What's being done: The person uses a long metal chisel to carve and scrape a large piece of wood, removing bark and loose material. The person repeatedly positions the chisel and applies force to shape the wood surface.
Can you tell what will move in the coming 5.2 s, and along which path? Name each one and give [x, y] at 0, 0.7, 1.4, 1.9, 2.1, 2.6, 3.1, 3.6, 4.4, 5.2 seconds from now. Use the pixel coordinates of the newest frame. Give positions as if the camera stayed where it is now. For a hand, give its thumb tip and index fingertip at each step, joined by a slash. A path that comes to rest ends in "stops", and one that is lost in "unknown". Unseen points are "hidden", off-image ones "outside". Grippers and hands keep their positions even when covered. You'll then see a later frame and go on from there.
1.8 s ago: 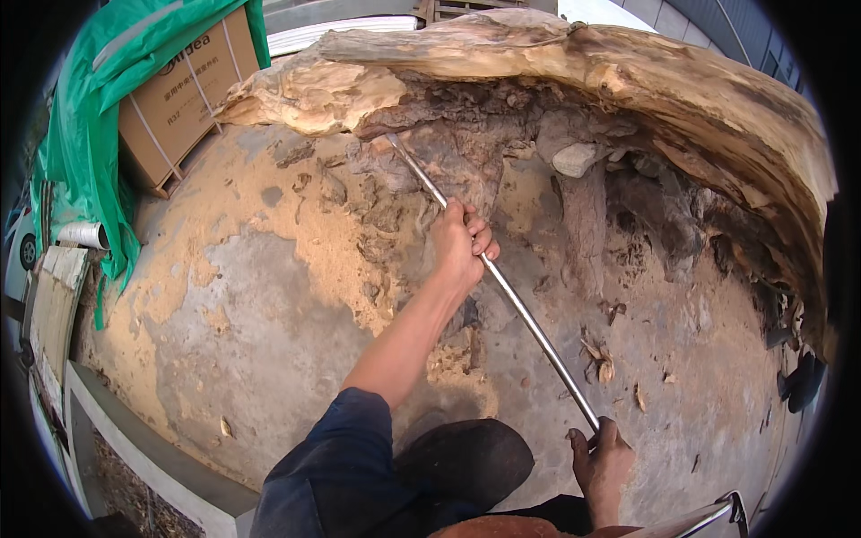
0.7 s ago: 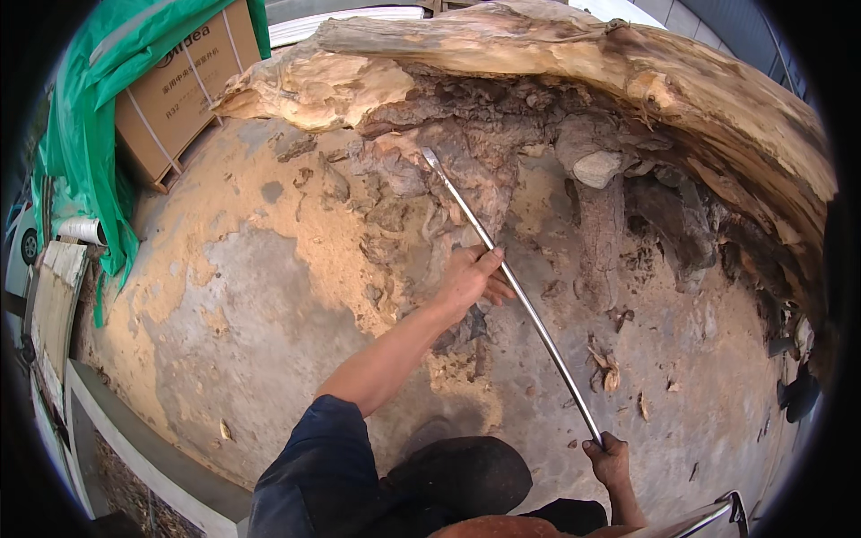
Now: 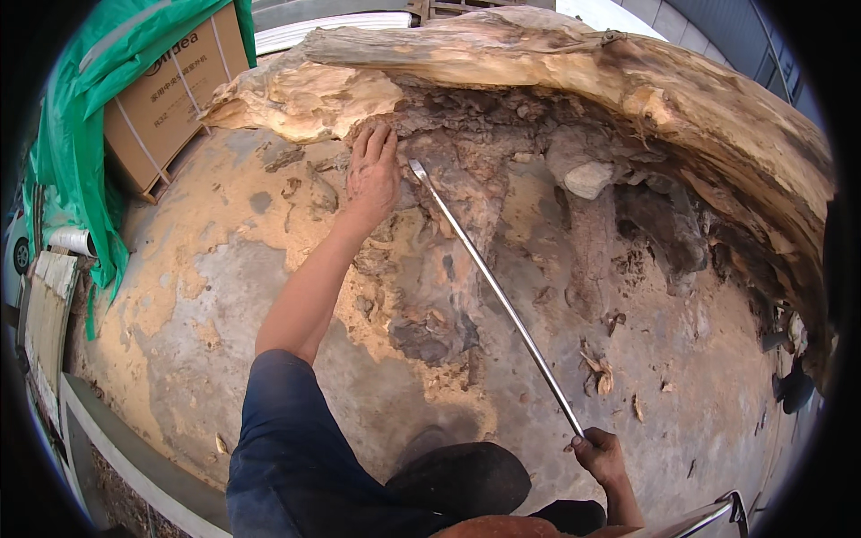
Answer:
long metal chisel bar: [500, 293] [516, 313] [540, 350] [613, 398] [641, 389] [659, 399] [719, 377] [734, 365] [731, 368] [782, 384]
left hand: [391, 157]/[394, 135] [413, 198]/[416, 180] [534, 286]/[545, 303] [663, 419]/[649, 419] [678, 407]/[662, 415] [697, 336]/[687, 363] [727, 307]/[725, 331] [719, 337]/[739, 353] [696, 224]/[721, 279] [609, 159]/[639, 178]
right hand: [572, 443]/[575, 448] [590, 453]/[591, 461] [594, 466]/[596, 463] [611, 467]/[601, 464] [624, 471]/[612, 469] [631, 466]/[623, 460] [707, 454]/[697, 457] [710, 478]/[698, 492] outside/[725, 531] unknown

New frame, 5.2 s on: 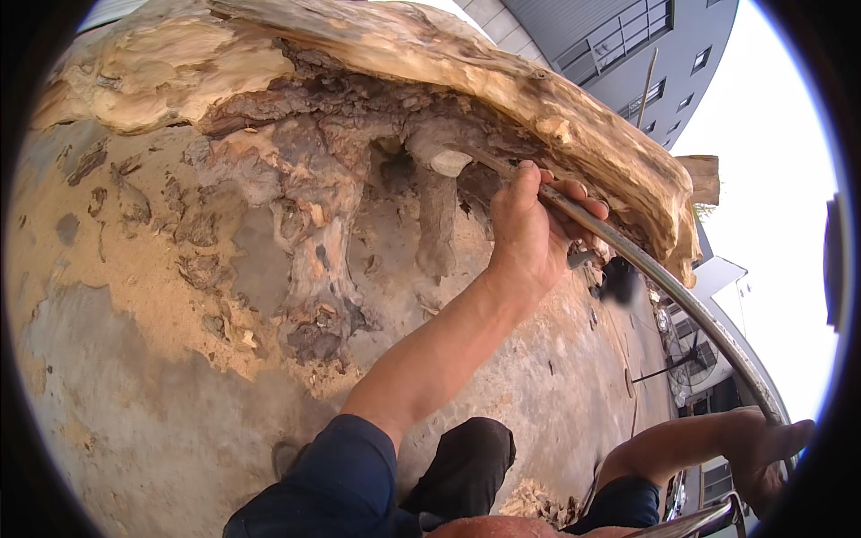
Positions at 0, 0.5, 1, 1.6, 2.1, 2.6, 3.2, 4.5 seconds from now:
long metal chisel bar: [659, 276] [670, 271] [658, 239] [641, 265] [648, 233] [633, 176] [637, 177] [617, 198]
left hand: [524, 161]/[547, 176] [533, 134]/[556, 151] [545, 142]/[580, 165] [501, 137]/[521, 146] [500, 138]/[523, 149] [491, 128]/[528, 137] [503, 140]/[530, 150] [509, 147]/[527, 160]

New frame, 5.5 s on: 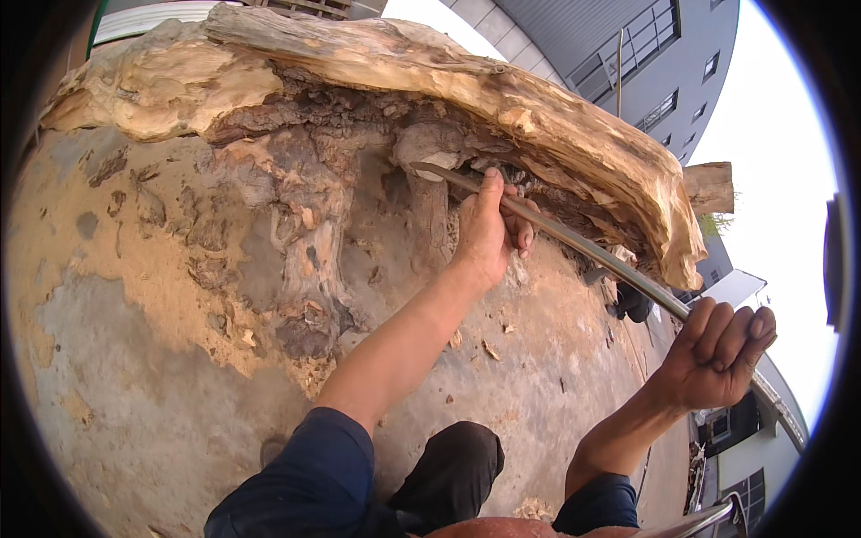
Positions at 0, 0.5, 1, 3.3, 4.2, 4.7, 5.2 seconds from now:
long metal chisel bar: [632, 276] [632, 261] [665, 172] [654, 72] [649, 154] [650, 220] [659, 196]
left hand: [488, 168]/[513, 190] [539, 146]/[571, 186] [513, 133]/[568, 160] [501, 122]/[572, 131] [509, 128]/[543, 141] [521, 134]/[560, 155] [527, 114]/[553, 131]
right hand: [773, 335]/[755, 334] [771, 456]/[743, 466] unknown

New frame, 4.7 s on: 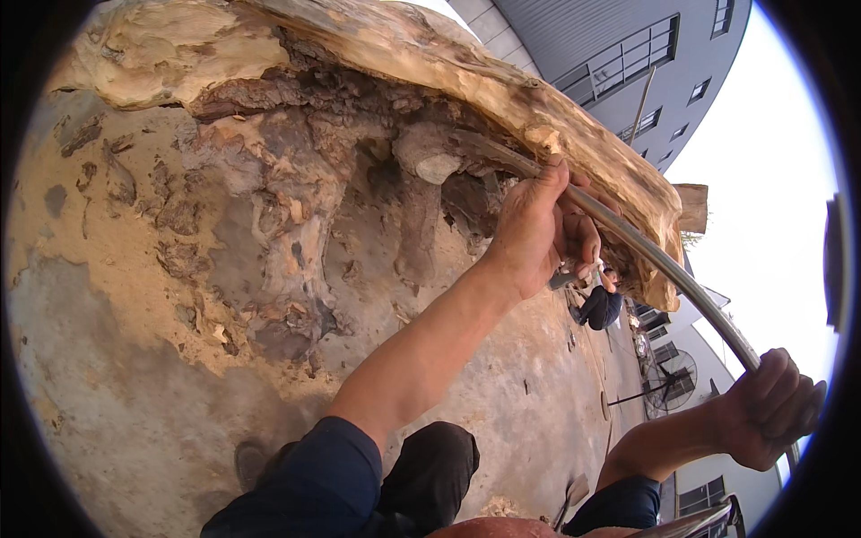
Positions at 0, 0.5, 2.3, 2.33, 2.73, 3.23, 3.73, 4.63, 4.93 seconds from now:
long metal chisel bar: [666, 265] [671, 240] [522, 265] [521, 268] [502, 237] [575, 206] [479, 268] [555, 269] [567, 242]
left hand: [549, 158]/[583, 184] [558, 139]/[580, 160] [449, 135]/[474, 146] [449, 138]/[472, 149] [427, 116]/[449, 128] [435, 108]/[462, 112] [435, 150]/[454, 162] [464, 147]/[490, 190] [469, 101]/[499, 149]

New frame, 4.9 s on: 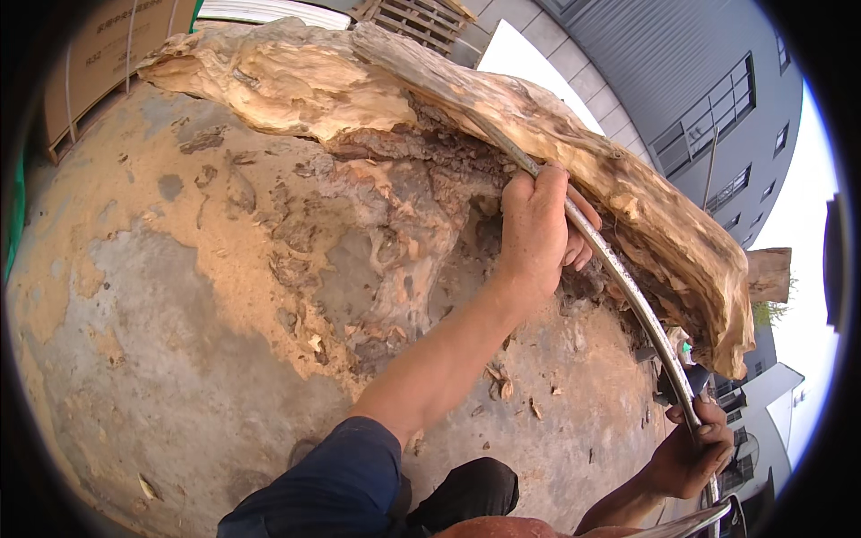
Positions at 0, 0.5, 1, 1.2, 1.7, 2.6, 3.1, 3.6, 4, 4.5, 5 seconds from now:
long metal chisel bar: [632, 292] [634, 251] [674, 211] [661, 303] [669, 425] [617, 475] [602, 490] [601, 489] [606, 486] [599, 489] [644, 466]
left hand: [561, 171]/[582, 212] [544, 145]/[564, 181] [440, 173]/[465, 183] [398, 191]/[409, 182] [421, 132]/[393, 100] [670, 445]/[638, 424] [646, 343]/[645, 311] [679, 323]/[680, 308] [693, 324]/[686, 314] [624, 383]/[615, 380] [639, 405]/[645, 423]
right hand: [728, 446]/[700, 436] [778, 421]/[744, 415] [813, 217]/[754, 250] [797, 350]/[745, 352] [677, 395]/[643, 413] [616, 453]/[598, 462] [618, 478]/[596, 486] [612, 475]/[593, 483] [614, 468]/[595, 476] [599, 465]/[577, 474] [664, 520]/[651, 518]

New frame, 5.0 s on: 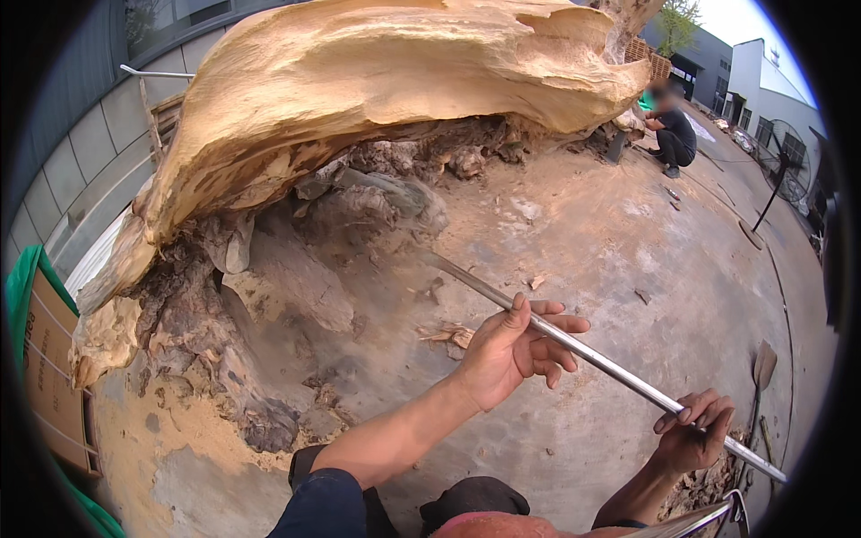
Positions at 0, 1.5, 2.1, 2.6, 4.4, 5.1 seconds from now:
long metal chisel bar: [612, 369] [708, 246] [691, 331] [725, 159] [711, 152] [695, 336]
left hand: [513, 295]/[561, 304] [552, 108]/[592, 104] [598, 152]/[633, 160] [550, 84]/[578, 114] [534, 100]/[552, 116] [620, 175]/[656, 198]

